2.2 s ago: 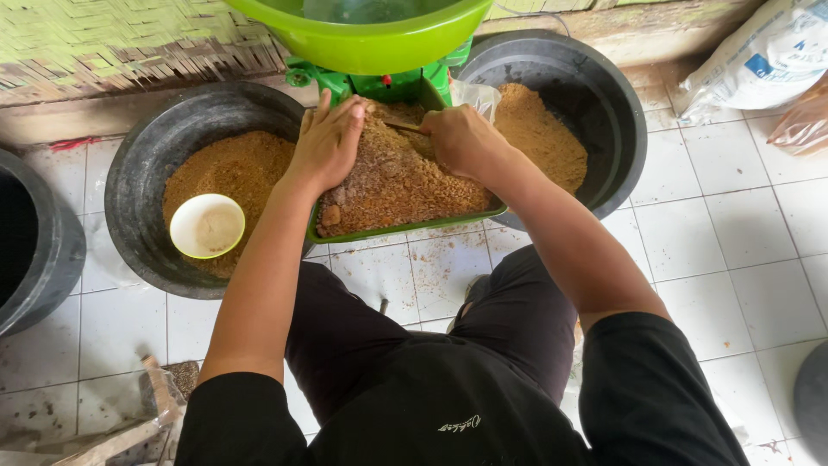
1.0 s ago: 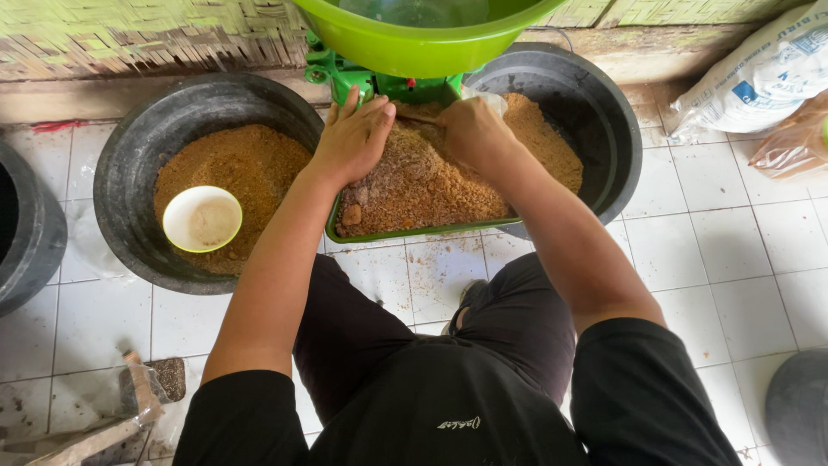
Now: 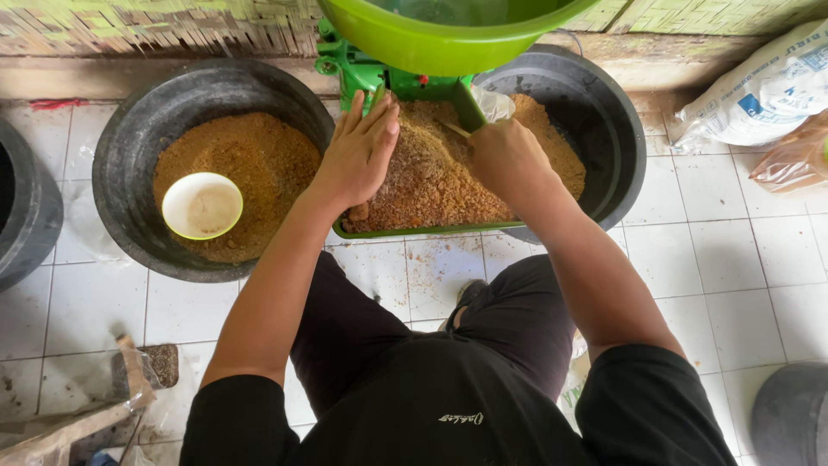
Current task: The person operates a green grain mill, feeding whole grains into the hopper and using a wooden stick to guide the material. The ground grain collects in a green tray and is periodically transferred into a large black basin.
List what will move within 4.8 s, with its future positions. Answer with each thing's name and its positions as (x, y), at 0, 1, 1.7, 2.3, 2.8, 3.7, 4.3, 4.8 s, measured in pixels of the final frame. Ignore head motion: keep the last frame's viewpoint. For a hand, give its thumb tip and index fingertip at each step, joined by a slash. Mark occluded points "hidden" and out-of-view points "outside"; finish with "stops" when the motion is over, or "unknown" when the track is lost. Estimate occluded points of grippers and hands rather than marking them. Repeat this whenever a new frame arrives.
wooden stick: (457, 131) (452, 124) (446, 121) (441, 121) (443, 126) (455, 140) (438, 128) (424, 136)
left hand: (396, 129)/(389, 105) (392, 171)/(370, 139) (392, 175)/(369, 144) (389, 177)/(367, 146) (390, 178)/(370, 147) (384, 180)/(366, 153) (383, 185)/(366, 157) (380, 185)/(362, 158)
right hand: (482, 152)/(479, 153) (479, 153)/(476, 151) (465, 152)/(468, 149) (458, 147)/(462, 146) (471, 150)/(471, 151) (479, 162)/(482, 163) (466, 152)/(465, 151) (455, 151)/(451, 158)

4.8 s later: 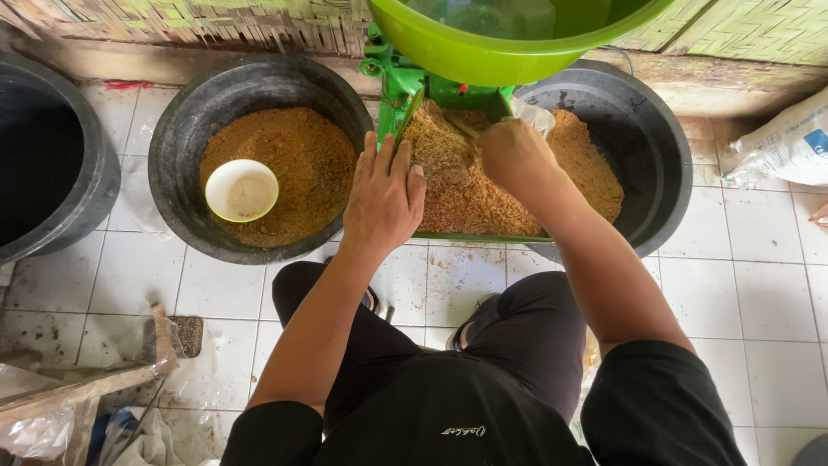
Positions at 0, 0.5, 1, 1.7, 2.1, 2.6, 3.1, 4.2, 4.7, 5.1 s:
wooden stick: (464, 128) (477, 120) (482, 119) (493, 136) (485, 122) (462, 122) (455, 122) (469, 124) (456, 127) (475, 138)
right hand: (495, 146)/(490, 153) (498, 150)/(496, 152) (498, 147)/(498, 148) (516, 165)/(524, 170) (502, 147)/(502, 150) (505, 143)/(481, 132) (500, 149)/(476, 142) (492, 152)/(491, 151) (491, 144)/(467, 142) (509, 163)/(498, 162)

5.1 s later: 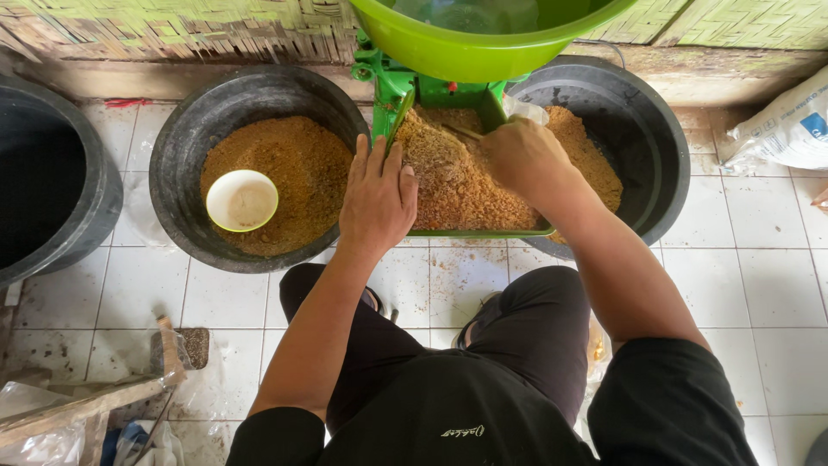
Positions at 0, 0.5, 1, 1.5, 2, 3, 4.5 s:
wooden stick: (466, 133) (479, 130) (510, 105) (532, 122) (752, 243) (550, 158) (341, 213)
handful of yellow-brown chunks: hidden hidden hidden hidden hidden (630, 362) (585, 362)
left hand: (407, 170)/(394, 146) (408, 169)/(395, 145) (423, 162)/(413, 136) (523, 135)/(514, 122) (746, 253)/(757, 224) (575, 146)/(547, 141) (329, 189)/(343, 210)
right hand: (500, 156)/(490, 156) (496, 153)/(500, 161) (535, 139)/(529, 122) (645, 97)/(597, 79) (749, 177)/(692, 131) (692, 314)/(696, 308) (529, 321)/(534, 322)

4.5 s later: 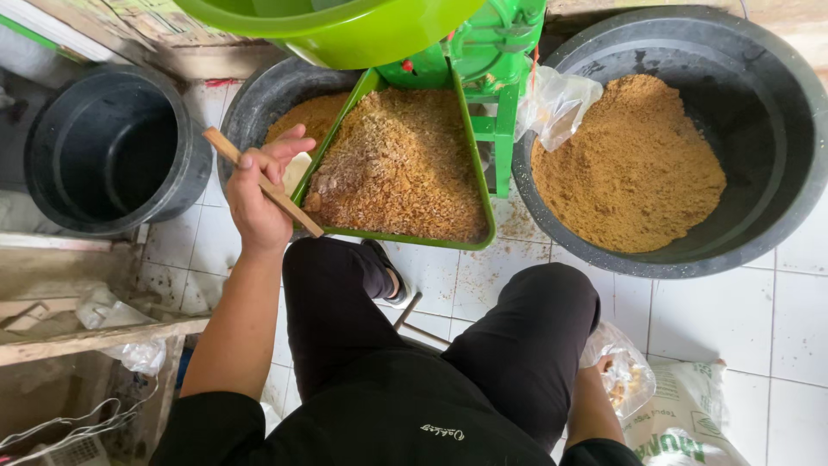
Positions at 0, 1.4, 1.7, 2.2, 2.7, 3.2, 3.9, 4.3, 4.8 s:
wooden stick: (264, 183) (304, 172) (324, 162) (320, 152) (405, 107) (525, 146) (458, 132) (450, 118) (451, 107)
handful of yellow-brown chunks: (613, 382) (626, 391) (440, 179) (360, 147) stops
left hand: (244, 156)/(271, 180) (288, 143)/(326, 159) (310, 132)/(349, 118) (296, 127)/(343, 130) (415, 100)/(450, 119) (446, 140)/(455, 128) (469, 180)/(444, 192) (360, 176)/(371, 142) (404, 110)/(409, 120)
right hand: (562, 321)/(571, 324) (676, 345)/(650, 368) (470, 138)/(487, 144) (404, 102)/(416, 82) (418, 165)/(424, 143) (531, 193)/(538, 183) (488, 142)/(477, 129) (474, 133)/(474, 128) (465, 115)/(462, 107)

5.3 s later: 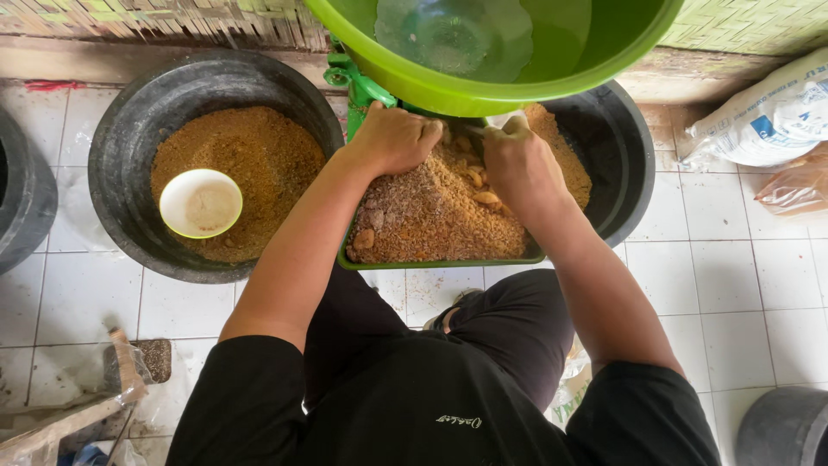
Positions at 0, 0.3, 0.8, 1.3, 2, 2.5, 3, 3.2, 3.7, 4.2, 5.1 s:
wooden stick: (476, 129) (480, 134) (472, 137) (470, 131) (486, 145) (481, 137) (477, 130) (478, 140) (479, 139) (458, 137) hidden
left hand: (433, 123)/(409, 150) (438, 121)/(430, 141) (437, 123)/(419, 139) (431, 122)/(419, 131) (431, 124)/(413, 140) (432, 123)/(417, 137) (435, 124)/(418, 133) (435, 125)/(417, 135) (443, 120)/(409, 140) (438, 122)/(403, 145) (429, 128)/(401, 149)
right hand: (491, 143)/(488, 142) (505, 145)/(503, 148) (502, 155)/(498, 149) (492, 147)/(488, 147) (515, 153)/(516, 152) (489, 144)/(487, 144) (496, 149)/(494, 140) (501, 152)/(491, 142) (503, 154)/(498, 150) (484, 154)/(481, 148) (475, 158)/(482, 160)

